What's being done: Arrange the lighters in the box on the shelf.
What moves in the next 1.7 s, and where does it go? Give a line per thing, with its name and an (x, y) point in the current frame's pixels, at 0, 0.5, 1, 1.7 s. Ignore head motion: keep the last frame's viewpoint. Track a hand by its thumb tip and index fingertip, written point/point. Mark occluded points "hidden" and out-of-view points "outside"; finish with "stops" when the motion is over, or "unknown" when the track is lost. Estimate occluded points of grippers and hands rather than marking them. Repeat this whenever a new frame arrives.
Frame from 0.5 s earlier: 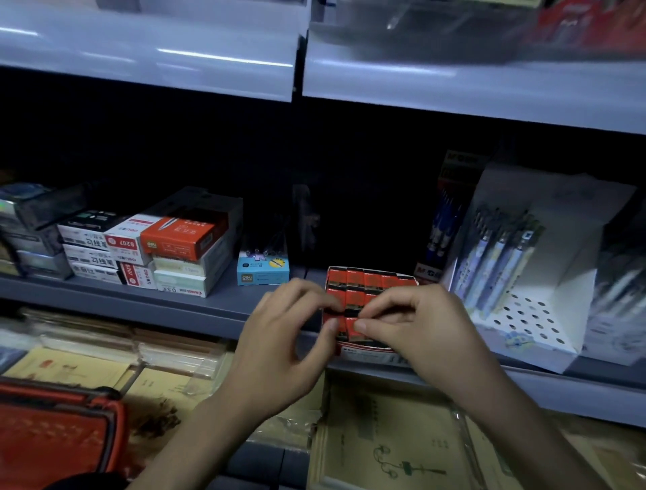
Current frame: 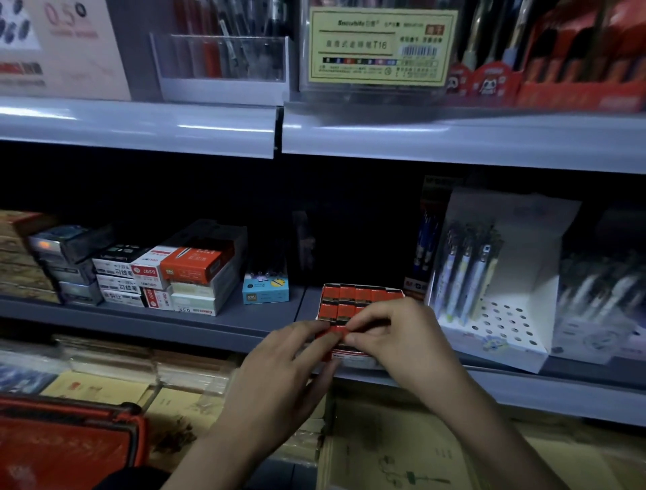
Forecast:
small red lighter: (340, 333) (345, 321) stops
left hand: (334, 366)/(339, 333) (334, 351)/(332, 335) (333, 347)/(334, 320) (336, 351)/(334, 322)
right hand: (345, 334)/(344, 328) (383, 354)/(377, 337) (371, 339)/(380, 344) (374, 328)/(378, 326)

